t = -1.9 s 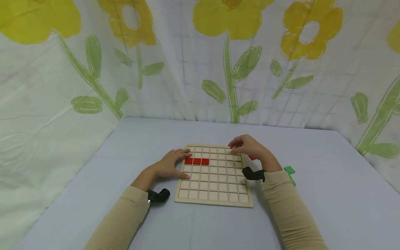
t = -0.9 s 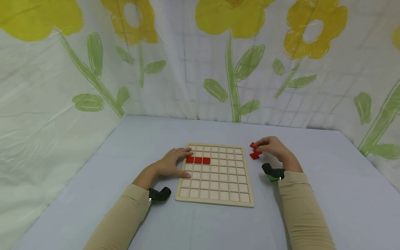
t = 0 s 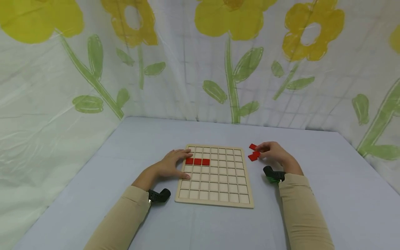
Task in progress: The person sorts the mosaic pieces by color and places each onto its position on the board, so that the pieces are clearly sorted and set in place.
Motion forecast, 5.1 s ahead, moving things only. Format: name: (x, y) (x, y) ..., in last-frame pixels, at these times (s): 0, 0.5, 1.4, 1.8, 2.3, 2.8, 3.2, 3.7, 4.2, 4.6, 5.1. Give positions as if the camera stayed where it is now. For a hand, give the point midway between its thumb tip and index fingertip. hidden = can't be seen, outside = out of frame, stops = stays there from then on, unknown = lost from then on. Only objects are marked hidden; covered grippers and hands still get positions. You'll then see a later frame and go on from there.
red square tile: (256, 154) (258, 154) (259, 154) (252, 152) (244, 151) (233, 152) (224, 152) (216, 157) (215, 161) stops
right hand: (255, 153) (257, 155) (258, 155) (251, 154) (243, 153) (232, 154) (222, 154) (215, 159) (213, 162) stops

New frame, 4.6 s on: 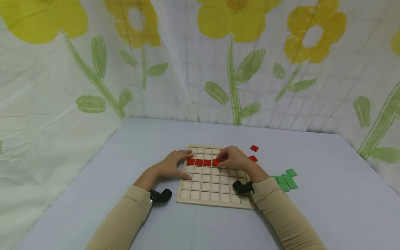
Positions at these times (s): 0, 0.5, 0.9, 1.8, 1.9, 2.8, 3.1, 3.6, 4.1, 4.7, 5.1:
red square tile: (253, 159) (253, 159) (253, 159) (253, 159) (253, 159) (253, 159) (253, 158) (253, 158) (253, 158) (251, 156) (246, 155)
right hand: (214, 164) (214, 164) (214, 164) (229, 156) (234, 155) (250, 158) (251, 159) (251, 159) (251, 160) (250, 158) (245, 157)

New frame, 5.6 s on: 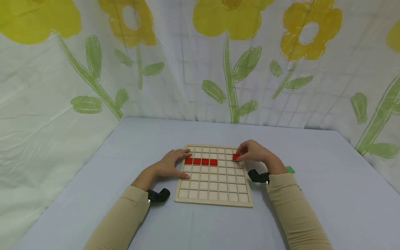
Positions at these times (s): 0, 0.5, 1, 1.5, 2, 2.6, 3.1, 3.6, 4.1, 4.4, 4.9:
red square tile: (236, 157) (228, 160) (223, 160) stops
right hand: (234, 158) (227, 161) (221, 163) (220, 163) (220, 163) (231, 152) (242, 145) (249, 145) (251, 147) stops

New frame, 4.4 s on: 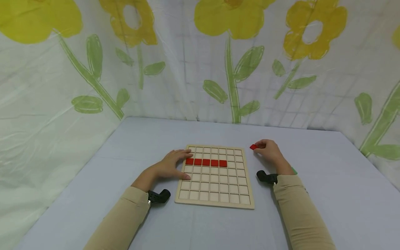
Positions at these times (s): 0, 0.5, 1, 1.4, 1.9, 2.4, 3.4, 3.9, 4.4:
red square tile: (253, 147) (253, 147) (252, 147) (247, 148) (240, 155) (233, 161) stops
right hand: (253, 148) (253, 149) (252, 148) (247, 149) (239, 156) (232, 162) (230, 164) (237, 161) (249, 167)

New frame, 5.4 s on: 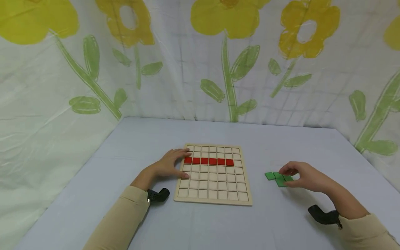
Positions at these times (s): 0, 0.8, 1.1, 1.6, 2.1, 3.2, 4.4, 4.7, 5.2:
green square tile: (289, 180) (289, 180) (290, 180) (290, 181) (291, 181) (262, 170) (227, 158) (219, 157) (207, 157)
right hand: (279, 180) (286, 181) (287, 181) (288, 183) (289, 183) (262, 171) (227, 160) (217, 158) (205, 159)

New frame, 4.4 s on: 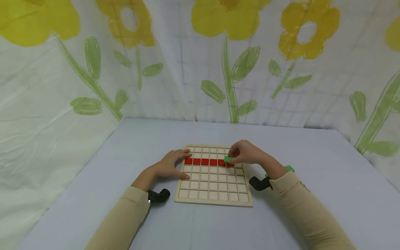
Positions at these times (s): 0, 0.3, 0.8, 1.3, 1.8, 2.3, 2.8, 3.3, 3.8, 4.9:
green square tile: (227, 159) (219, 157) (207, 158) (198, 162) (190, 164) (187, 167) stops
right hand: (227, 161) (218, 159) (205, 159) (196, 161) (189, 165) (186, 167) (185, 168) (187, 165) (198, 162) (224, 170)

